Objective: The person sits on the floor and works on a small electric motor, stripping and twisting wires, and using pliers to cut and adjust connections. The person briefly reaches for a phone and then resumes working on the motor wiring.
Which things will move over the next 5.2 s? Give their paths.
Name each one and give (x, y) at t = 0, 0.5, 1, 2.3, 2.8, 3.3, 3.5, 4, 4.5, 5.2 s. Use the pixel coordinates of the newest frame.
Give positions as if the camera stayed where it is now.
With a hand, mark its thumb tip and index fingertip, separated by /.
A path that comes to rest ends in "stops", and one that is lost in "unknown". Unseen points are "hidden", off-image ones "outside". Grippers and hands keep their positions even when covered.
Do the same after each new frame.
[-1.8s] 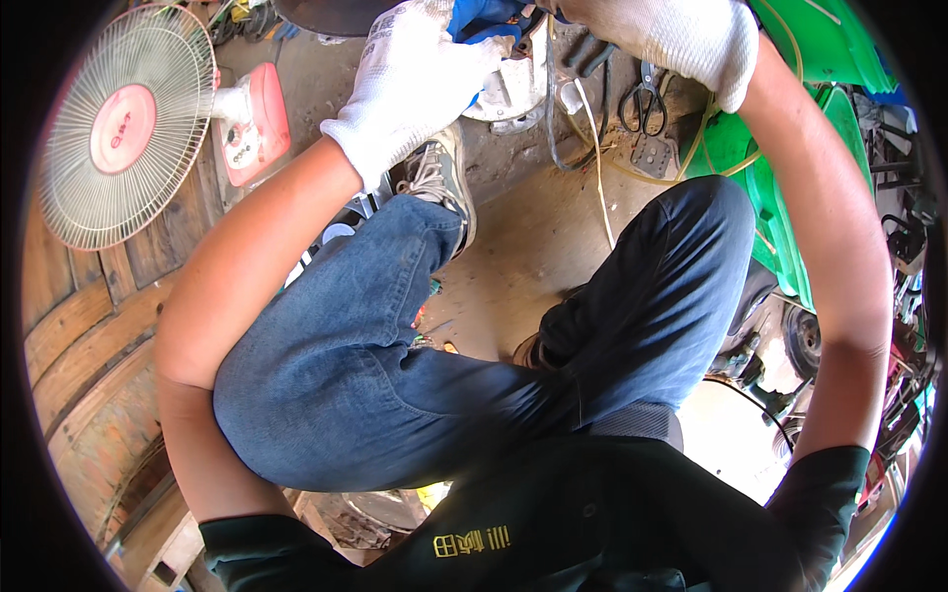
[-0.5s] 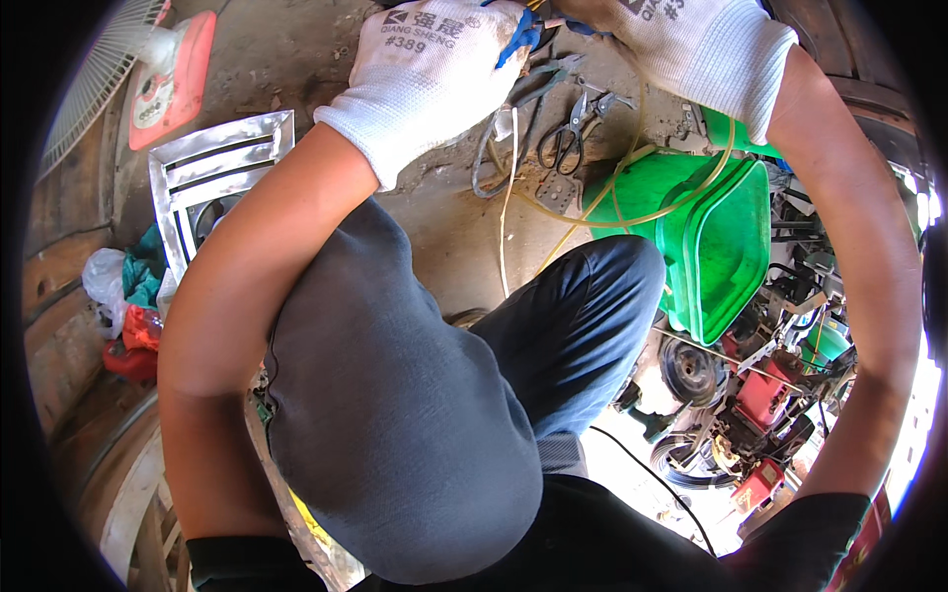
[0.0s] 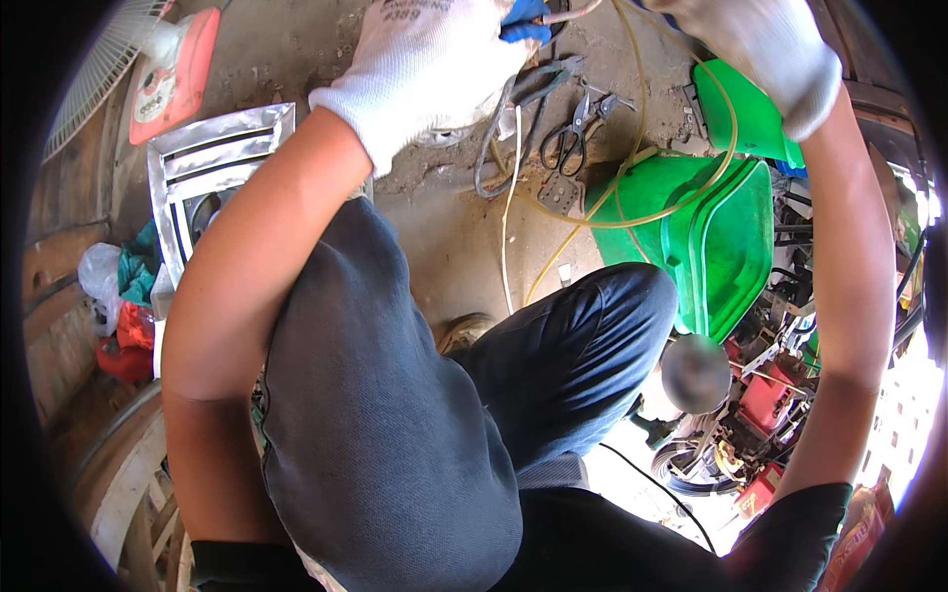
white-sleeved cable wires: (570, 13) hidden hidden outside outside outside outside outside outside outside
thin colored motor wires: (538, 18) (516, 33) (532, 35) hidden (590, 7) (590, 7) (590, 7) (531, 24) (548, 30) (544, 14)
left hand: (534, 36)/(514, 18) outside outside outside outside (502, 8)/outside outside (444, 42)/(502, 10) (449, 80)/(509, 48) (462, 78)/(500, 50)
right hand: outside outside outside outside outside outside (673, 33)/(641, 28) (484, 104)/(527, 87) (533, 124)/(531, 123) (544, 33)/outside

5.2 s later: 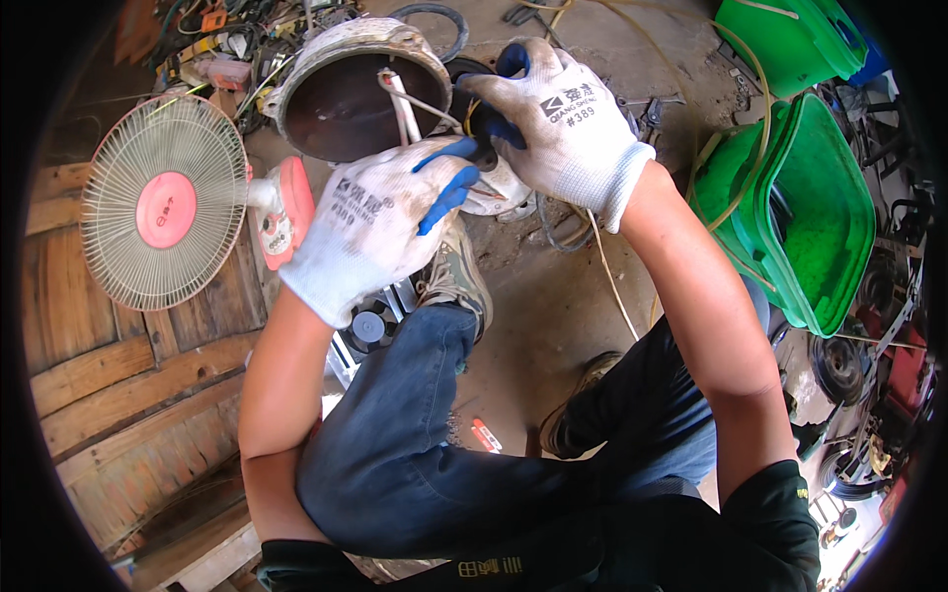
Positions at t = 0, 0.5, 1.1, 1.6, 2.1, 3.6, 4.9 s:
white-sleeved cable wires: (406, 107) (411, 104) (397, 104) (385, 96) (394, 95) (391, 108) (384, 111)
thin colored motor wires: (471, 126) (492, 147) (484, 130) (485, 122) (474, 117) (478, 113) (461, 116)
left hand: (448, 205)/(463, 170) (461, 197)/(487, 156) (414, 193)/(429, 152) (405, 153)/(411, 122) (434, 149)/(440, 112) (464, 151)/(449, 107) (448, 146)/(444, 121)
right hand: (493, 129)/(470, 90) (523, 169)/(518, 137) (513, 136)/(511, 108) (521, 130)/(522, 78) (510, 128)/(489, 80) (510, 93)/(503, 59) (479, 150)/(474, 134)

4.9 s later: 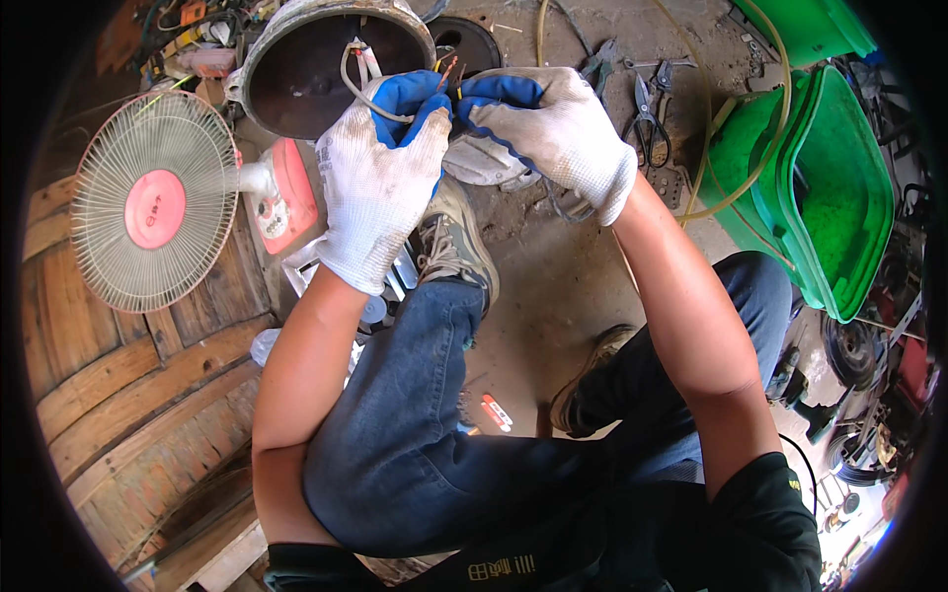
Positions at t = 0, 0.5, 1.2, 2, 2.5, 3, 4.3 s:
left hand: (438, 115)/(432, 87) (448, 123)/(447, 95) (462, 113)/(446, 96) (466, 116)/(450, 96) (468, 112)/(455, 92) (462, 111)/(454, 94) (443, 116)/(441, 79)
right hand: (473, 117)/(468, 100) (477, 117)/(475, 97) (498, 89)/(480, 46) (499, 93)/(486, 63) (506, 103)/(511, 76) (502, 108)/(499, 96) (481, 118)/(438, 51)

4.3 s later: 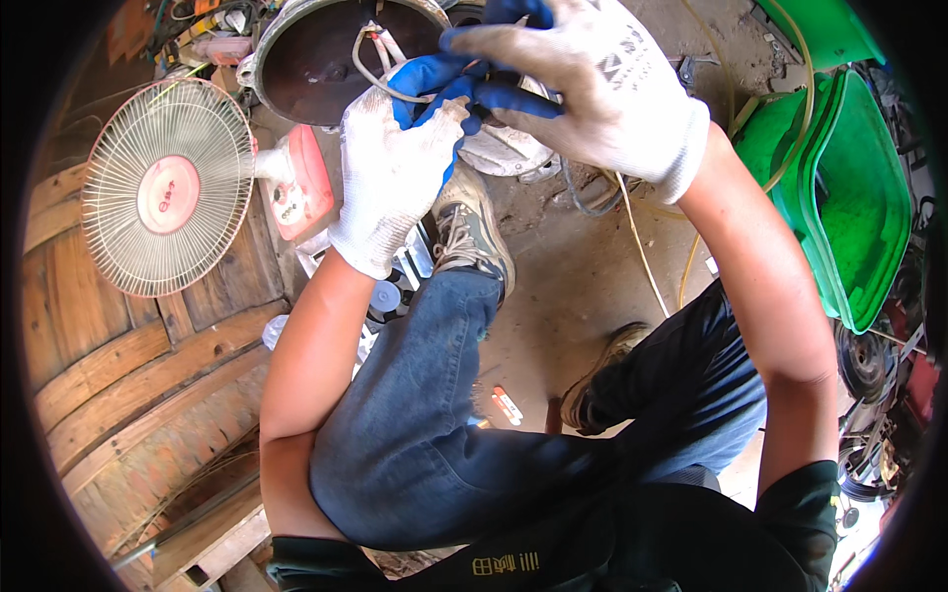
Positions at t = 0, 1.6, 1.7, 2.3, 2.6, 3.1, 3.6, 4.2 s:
white-sleeved cable wires: (376, 62) (414, 59) (415, 60) (416, 56) (414, 58) (403, 60) (380, 57) (372, 52)
thin colored motor wires: (465, 71) (504, 84) (505, 84) (509, 80) (512, 82) (503, 81) (481, 67) (465, 57)
left hand: (464, 105)/(462, 67) (489, 106)/(487, 63) (490, 107)/(488, 62) (492, 106)/(489, 60) (492, 104)/(488, 60) (484, 105)/(480, 63) (465, 100)/(454, 72) (459, 103)/(447, 72)
right hand: (503, 107)/(459, 36) (546, 96)/(536, 79) (542, 94)/(536, 86) (549, 96)/(533, 71) (571, 41)/(561, 90) (536, 95)/(539, 67) (511, 109)/(508, 81) (480, 119)/(479, 84)

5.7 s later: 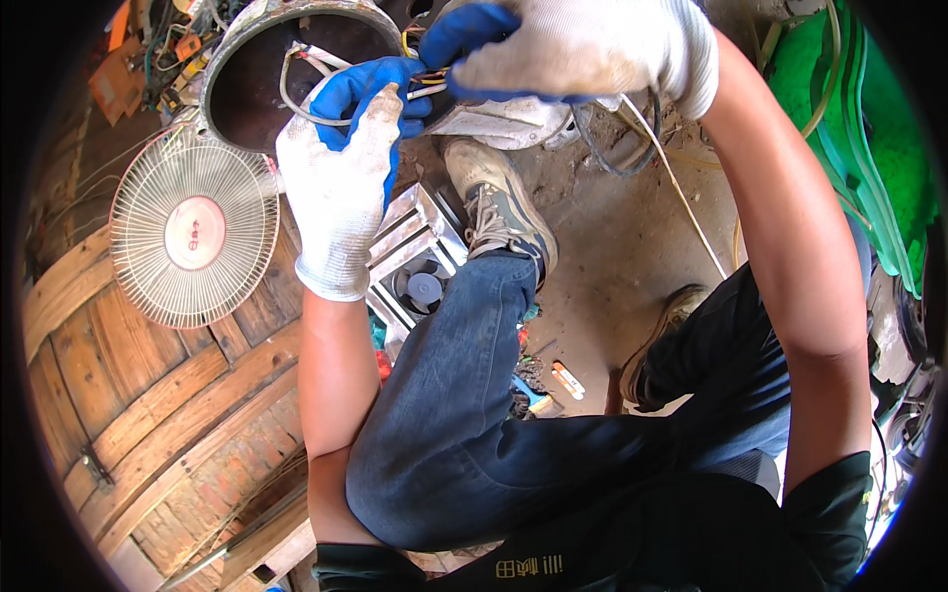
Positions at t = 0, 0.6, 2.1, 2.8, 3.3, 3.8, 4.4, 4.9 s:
white-sleeved cable wires: (313, 67) (376, 77) (304, 57) (303, 56) (302, 54) (301, 51) (309, 58) (307, 65)
thin colored motor wires: (415, 62) (408, 63) (414, 69) (409, 59) (406, 60) (403, 49) (409, 33) (421, 57)
left hand: (395, 85)/(404, 68) (366, 108)/(359, 37) (394, 81)/(399, 70) (380, 80)/(397, 68) (379, 78)/(395, 67) (387, 70)/(401, 63) (407, 81)/(407, 55) (411, 90)/(406, 68)
right hand: (454, 77)/(487, 103) (443, 67)/(463, 62) (461, 80)/(468, 68) (457, 96)/(466, 81) (447, 88)/(463, 67) (440, 81)/(455, 59) (438, 88)/(445, 54) (472, 77)/(459, 40)

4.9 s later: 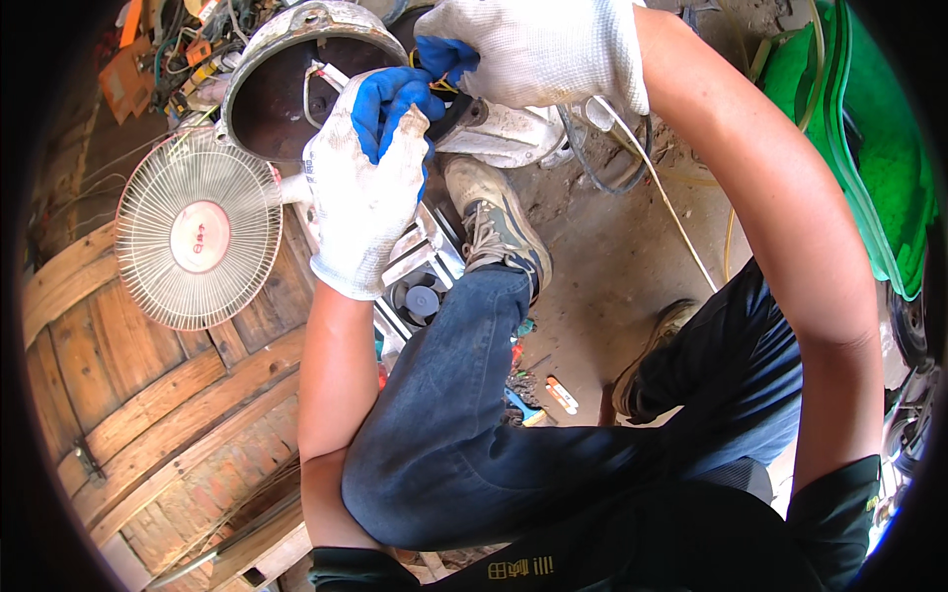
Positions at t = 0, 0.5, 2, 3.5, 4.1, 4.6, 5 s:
white-sleeved cable wires: (324, 78) (330, 78) (341, 79) (347, 100) (336, 114) (347, 105) (356, 98)
thin colored motor wires: (430, 77) (440, 72) (446, 77) (467, 62) (468, 62) (468, 62) (479, 58)
left hand: (419, 107)/(415, 86) (432, 106)/(427, 94) (448, 120)/(443, 74) (464, 99)/(452, 70) (471, 92)/(468, 82) (463, 89)/(457, 79) (474, 100)/(465, 93)
right hand: (475, 98)/(464, 63) (468, 77)/(466, 51) (478, 88)/(478, 65) (497, 84)/(490, 59) (505, 70)/(504, 64) (531, 62)/(474, 48) (505, 66)/(492, 62)

